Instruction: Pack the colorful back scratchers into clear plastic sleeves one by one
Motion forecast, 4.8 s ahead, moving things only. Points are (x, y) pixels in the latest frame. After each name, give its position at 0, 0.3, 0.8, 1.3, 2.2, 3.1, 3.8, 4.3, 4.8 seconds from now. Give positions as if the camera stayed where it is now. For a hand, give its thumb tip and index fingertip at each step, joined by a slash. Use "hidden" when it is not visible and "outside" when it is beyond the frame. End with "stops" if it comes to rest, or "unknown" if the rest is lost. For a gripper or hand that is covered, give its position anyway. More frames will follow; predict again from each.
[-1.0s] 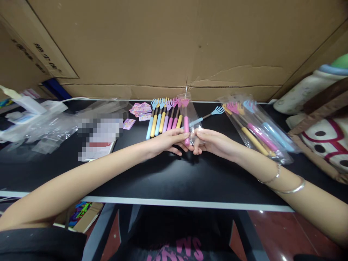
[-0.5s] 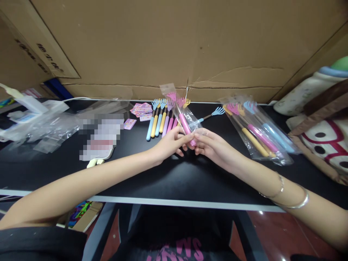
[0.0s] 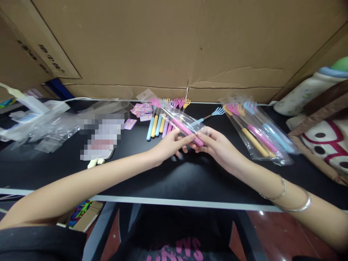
pink back scratcher in clear plastic sleeve: (175, 121) (177, 113) (177, 126) (181, 144) (185, 146) (186, 146) (185, 146) (185, 142) (227, 127)
left hand: (200, 136)/(193, 139) (195, 140)/(189, 138) (147, 102)/(155, 115) (150, 144)/(155, 137) (150, 142)/(152, 141) (153, 140)/(153, 138) (155, 147)/(155, 141) (155, 139)/(153, 135) (156, 136)/(154, 135)
right hand: (196, 133)/(199, 139) (202, 127)/(206, 130) (224, 133)/(221, 136) (220, 146)/(216, 152) (235, 150)/(220, 149) (224, 143)/(226, 143) (222, 139)/(223, 135) (224, 140)/(229, 137) (271, 141)/(287, 140)

